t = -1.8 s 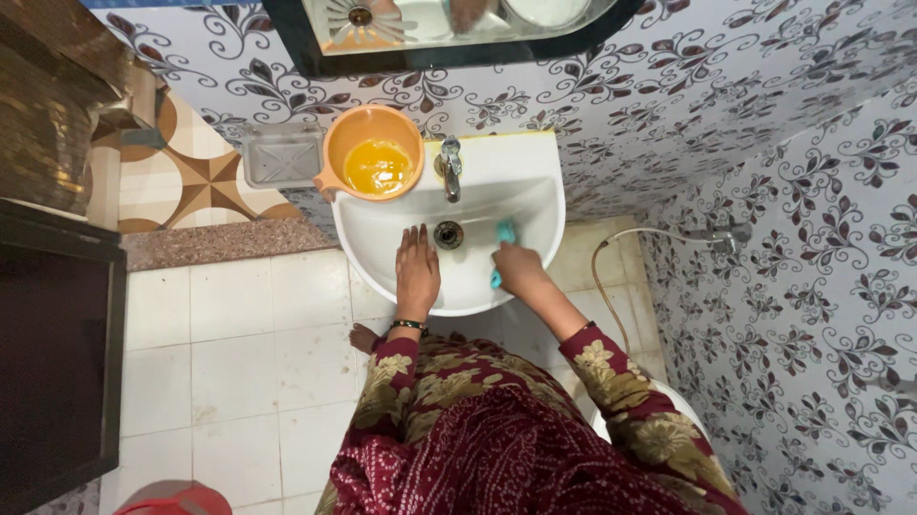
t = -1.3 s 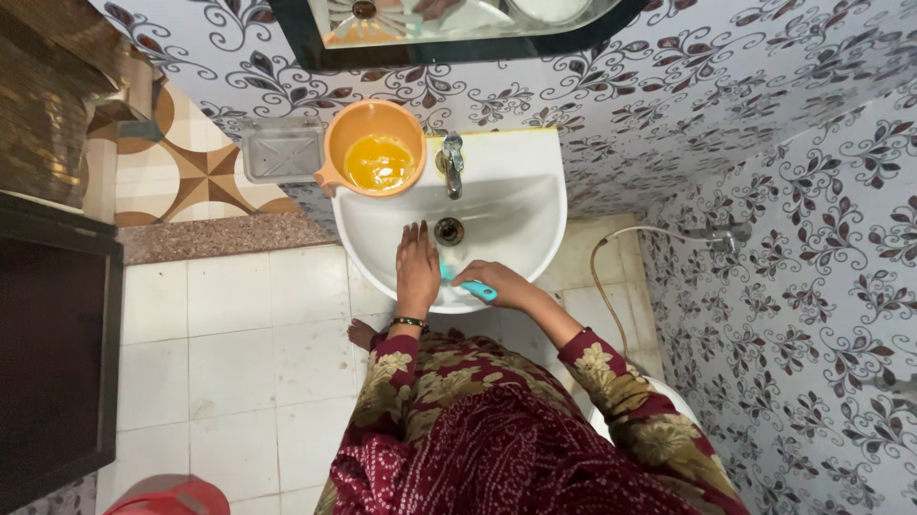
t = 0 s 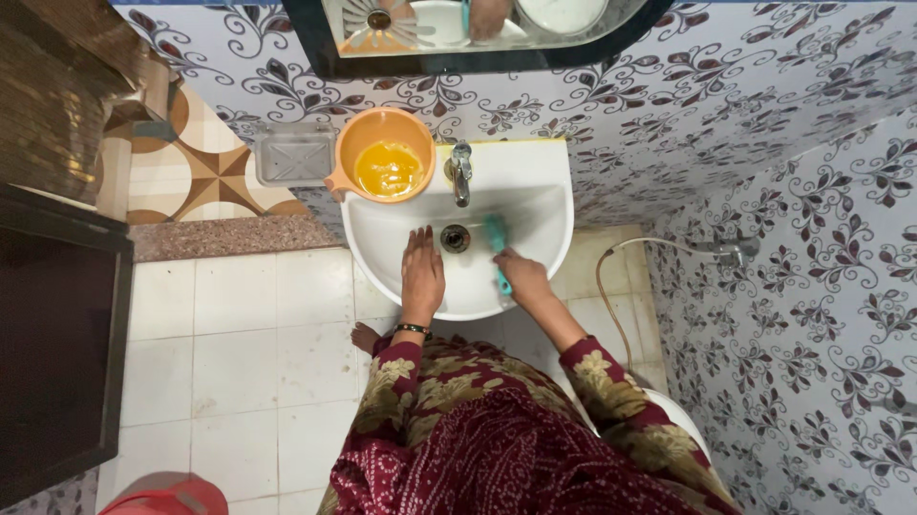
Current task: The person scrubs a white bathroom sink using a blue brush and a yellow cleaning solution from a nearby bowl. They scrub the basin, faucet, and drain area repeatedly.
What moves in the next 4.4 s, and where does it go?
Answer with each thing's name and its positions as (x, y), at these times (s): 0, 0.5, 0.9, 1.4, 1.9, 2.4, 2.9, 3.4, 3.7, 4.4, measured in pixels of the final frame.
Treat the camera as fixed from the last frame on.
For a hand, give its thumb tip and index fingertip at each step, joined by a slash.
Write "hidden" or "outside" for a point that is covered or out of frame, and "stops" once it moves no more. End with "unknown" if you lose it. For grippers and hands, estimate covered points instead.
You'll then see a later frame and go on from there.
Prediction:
turquoise scrub brush: (500, 257) (511, 227) (505, 239) (476, 244) (441, 243) (452, 290) (472, 271) (509, 250) (469, 273) (466, 289)
right hand: (510, 274)/(496, 261) (518, 240)/(506, 231) (519, 247)/(508, 245) (491, 250)/(481, 249) (470, 247)/(457, 248) (466, 301)/(448, 285) (487, 292)/(470, 278) (500, 273)/(498, 260) (478, 290)/(465, 277) (485, 297)/(471, 288)

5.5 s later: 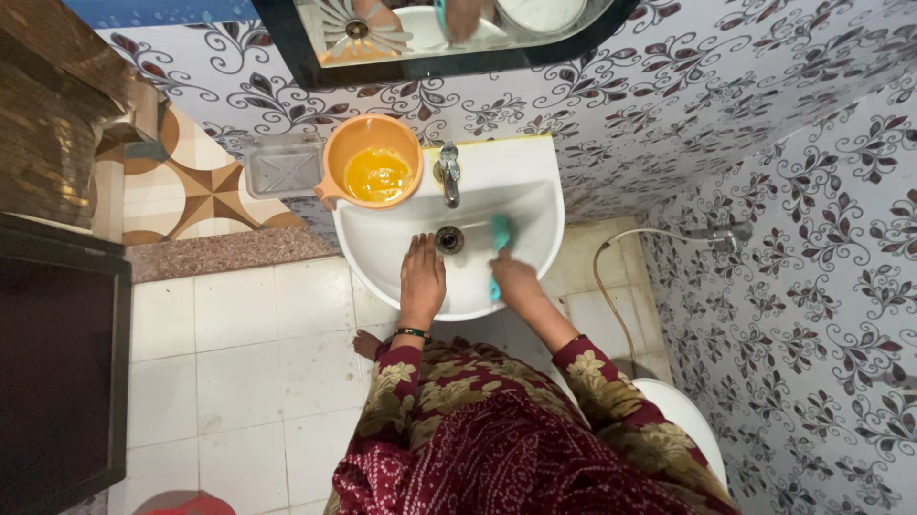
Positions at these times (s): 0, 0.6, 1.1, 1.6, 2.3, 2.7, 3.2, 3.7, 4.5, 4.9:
turquoise scrub brush: (499, 257) (437, 272) (468, 286) (507, 255) (471, 289) (469, 291) (455, 266) (486, 250) (487, 264) (489, 267)
right hand: (499, 283)/(489, 271) (453, 284)/(440, 272) (487, 298)/(466, 285) (512, 277)/(503, 266) (481, 296)/(466, 288) (477, 300)/(464, 292) (467, 275)/(453, 264) (490, 272)/(479, 259) (498, 283)/(481, 269) (501, 284)/(489, 271)

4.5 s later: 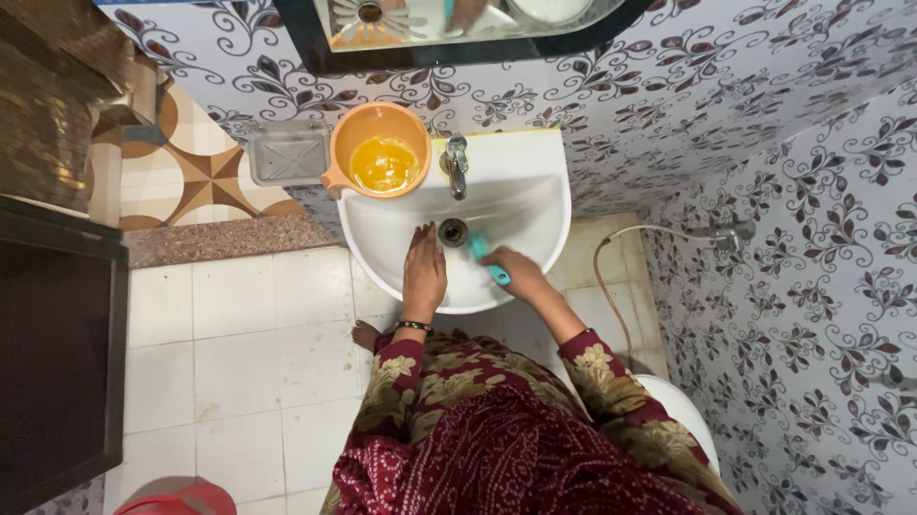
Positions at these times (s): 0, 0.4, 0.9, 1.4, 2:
turquoise scrub brush: (489, 260) (491, 263) (515, 247) (473, 281) (498, 258)
right hand: (499, 279)/(483, 265) (502, 281)/(490, 267) (511, 275)/(503, 265) (488, 293)/(472, 284) (502, 280)/(493, 264)

